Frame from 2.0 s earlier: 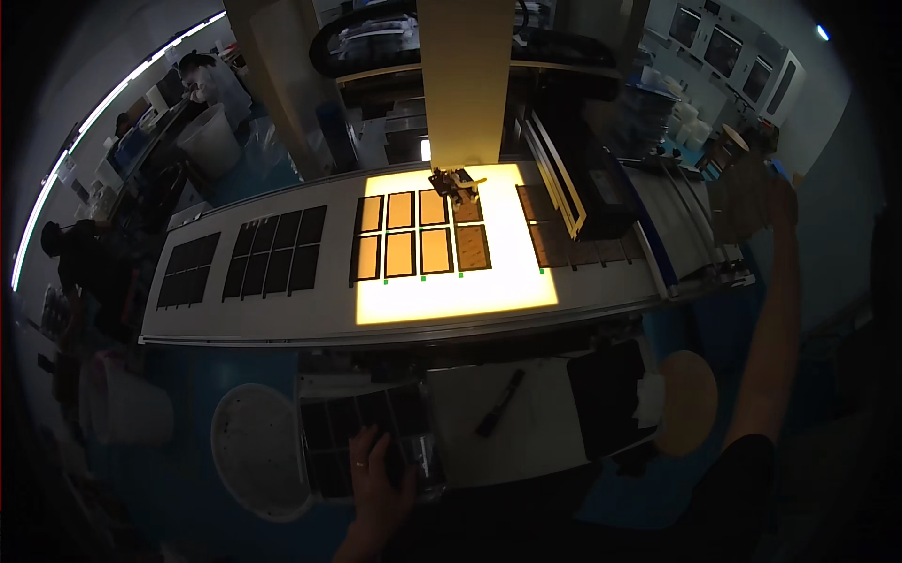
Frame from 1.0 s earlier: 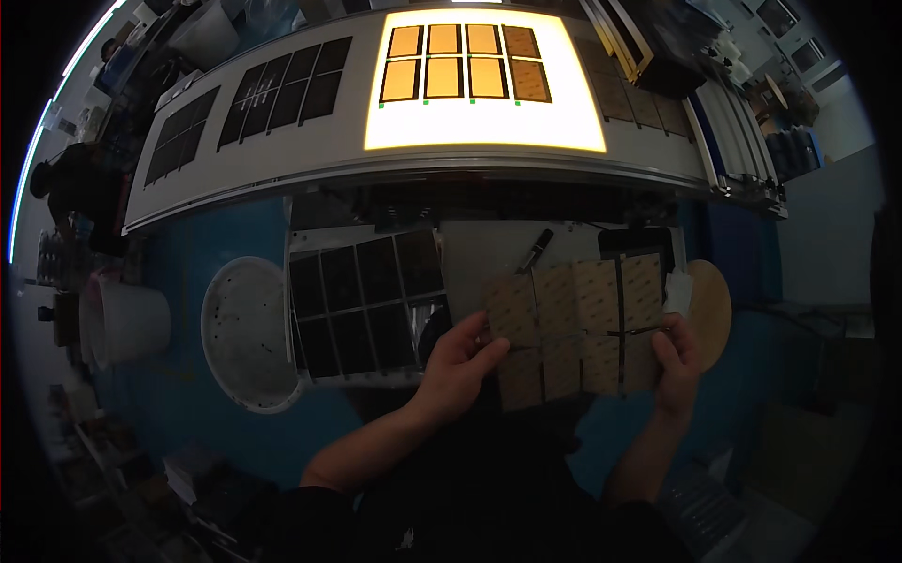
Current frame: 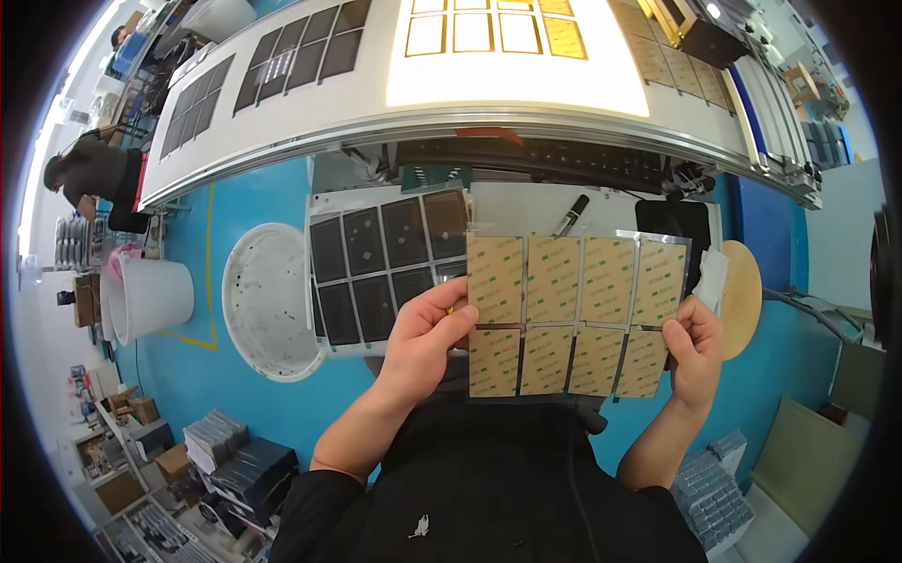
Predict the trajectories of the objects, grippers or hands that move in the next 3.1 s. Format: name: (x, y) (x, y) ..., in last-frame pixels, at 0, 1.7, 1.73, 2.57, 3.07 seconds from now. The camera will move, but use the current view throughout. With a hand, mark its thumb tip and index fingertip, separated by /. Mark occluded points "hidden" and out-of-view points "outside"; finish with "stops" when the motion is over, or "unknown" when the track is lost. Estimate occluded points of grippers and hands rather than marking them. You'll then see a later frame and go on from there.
tan adhesive-backed panel sheet: (576, 320) (560, 301) (560, 300) (774, 295) (774, 303)
left hand: (471, 307)/(491, 277) (449, 304)/(458, 260) (449, 304)/(458, 260) (495, 342)/(513, 307) (433, 301)/(445, 273)
right hand: (673, 321)/(675, 332) (659, 310)/(660, 320) (658, 309)/(658, 319) (808, 333)/(805, 333) (812, 306)/(810, 310)

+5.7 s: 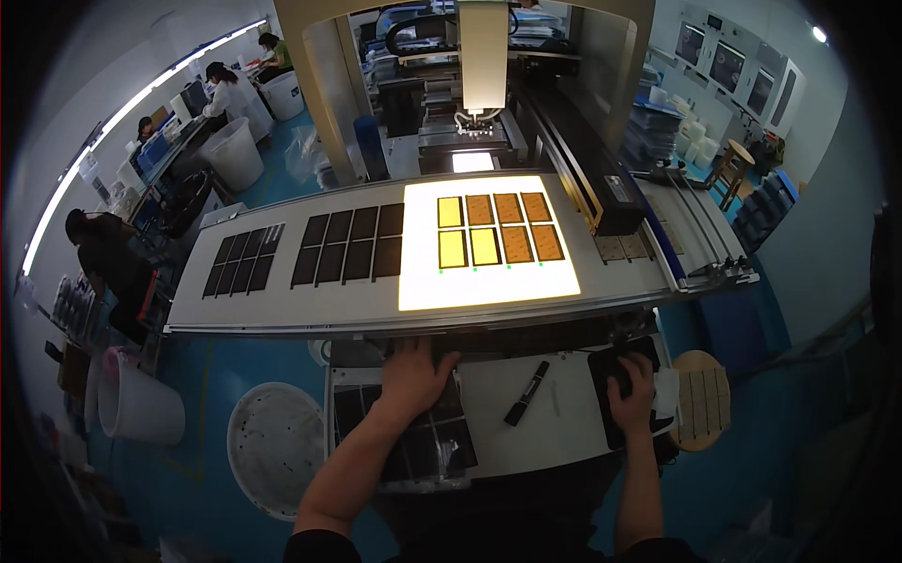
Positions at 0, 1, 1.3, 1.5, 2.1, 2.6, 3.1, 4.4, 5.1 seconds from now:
right hand: (616, 383)/(626, 360) (617, 381)/(629, 361) (618, 380)/(629, 360) (618, 381)/(629, 360) (618, 380)/(630, 360) (621, 377)/(633, 359) (547, 357)/(569, 320) (542, 353)/(561, 312) (553, 348)/(564, 332)

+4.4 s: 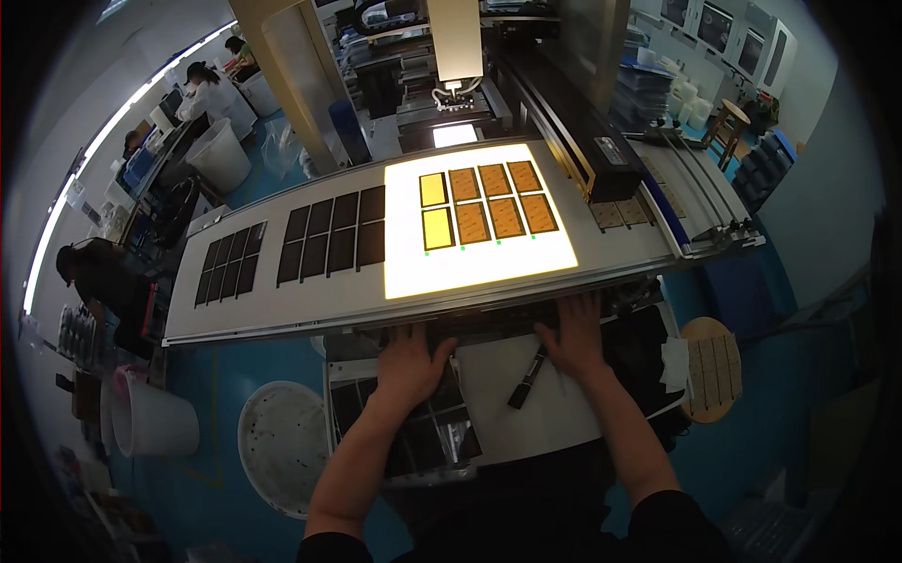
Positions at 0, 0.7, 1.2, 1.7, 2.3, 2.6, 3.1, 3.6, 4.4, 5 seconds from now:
right hand: (543, 330)/(559, 286) (554, 323)/(565, 307) (555, 323)/(565, 308) (554, 323)/(566, 312) (554, 324)/(566, 310) (553, 324)/(565, 310) (554, 325)/(566, 309) (542, 330)/(558, 290) stops

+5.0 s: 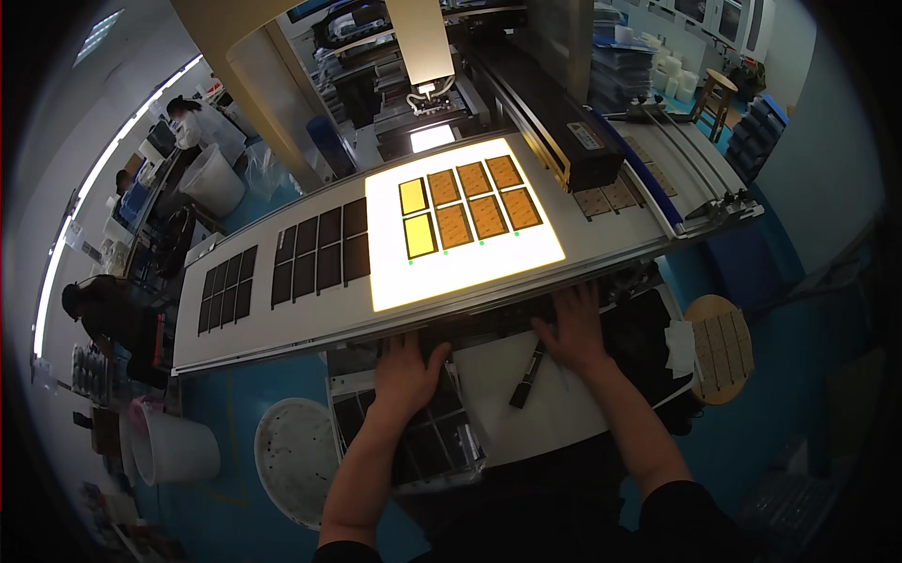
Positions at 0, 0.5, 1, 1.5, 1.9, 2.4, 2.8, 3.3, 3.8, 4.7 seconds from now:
black computer mouse: (638, 338) (638, 338) (638, 338) (638, 338) (638, 338) (610, 331) (625, 339) stops
right hand: (540, 325)/(553, 279) (540, 324)/(552, 277) (540, 325)/(552, 278) (540, 324)/(552, 278) (540, 325)/(552, 278) (601, 333)/(608, 310) (616, 355)/(620, 330) (621, 349)/(623, 328) stops

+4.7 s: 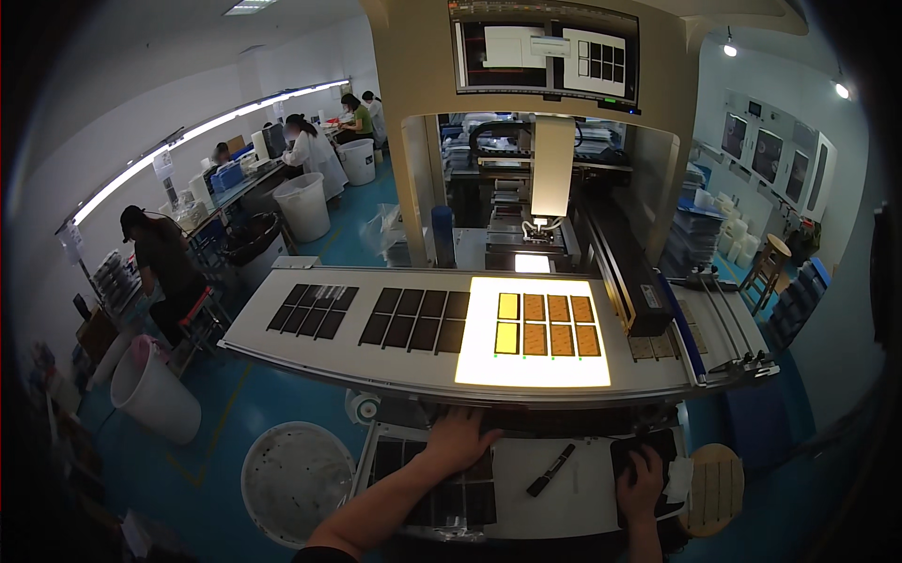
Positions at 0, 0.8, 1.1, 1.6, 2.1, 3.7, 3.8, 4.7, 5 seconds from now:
left hand: (502, 434)/(484, 404) (502, 432)/(485, 403) (502, 432)/(485, 404) (502, 434)/(484, 402) (503, 433)/(485, 404) (507, 437)/(493, 432) (507, 438)/(492, 432) (493, 440)/(485, 442) (491, 450)/(480, 454)

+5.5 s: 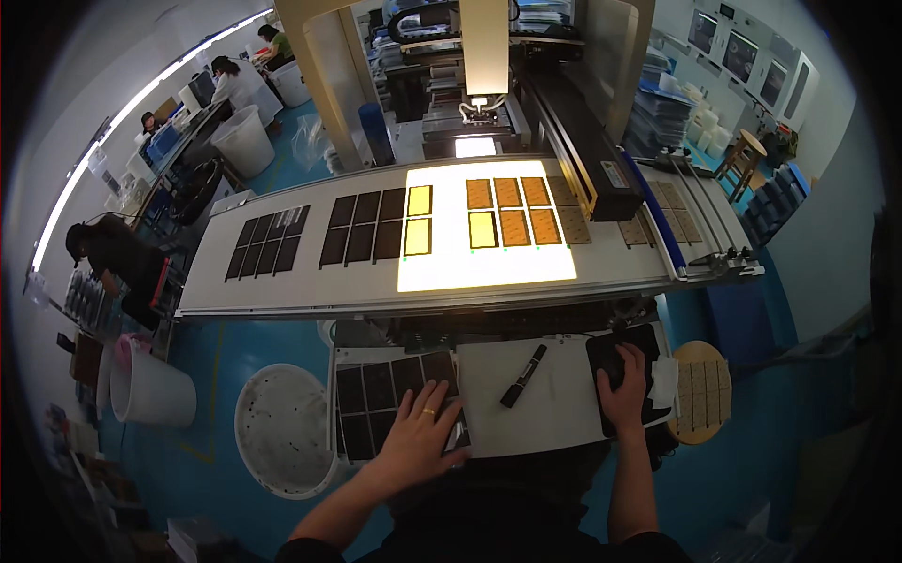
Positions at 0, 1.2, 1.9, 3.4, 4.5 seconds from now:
black eight-panel sheet: (397, 405) (397, 405) (397, 405) (421, 405) (409, 414)
clear plastic film: hidden hidden (437, 414) (321, 381) (300, 430)
left hand: (468, 450)/(459, 399) (463, 453)/(457, 452) (460, 454)/(458, 448) (286, 366)/(283, 371) (362, 465)/(386, 466)
right hand: (606, 373)/(623, 347) (461, 461)/(462, 462) (464, 459)/(466, 462) (494, 447)/(495, 457) (487, 464)/(498, 479)

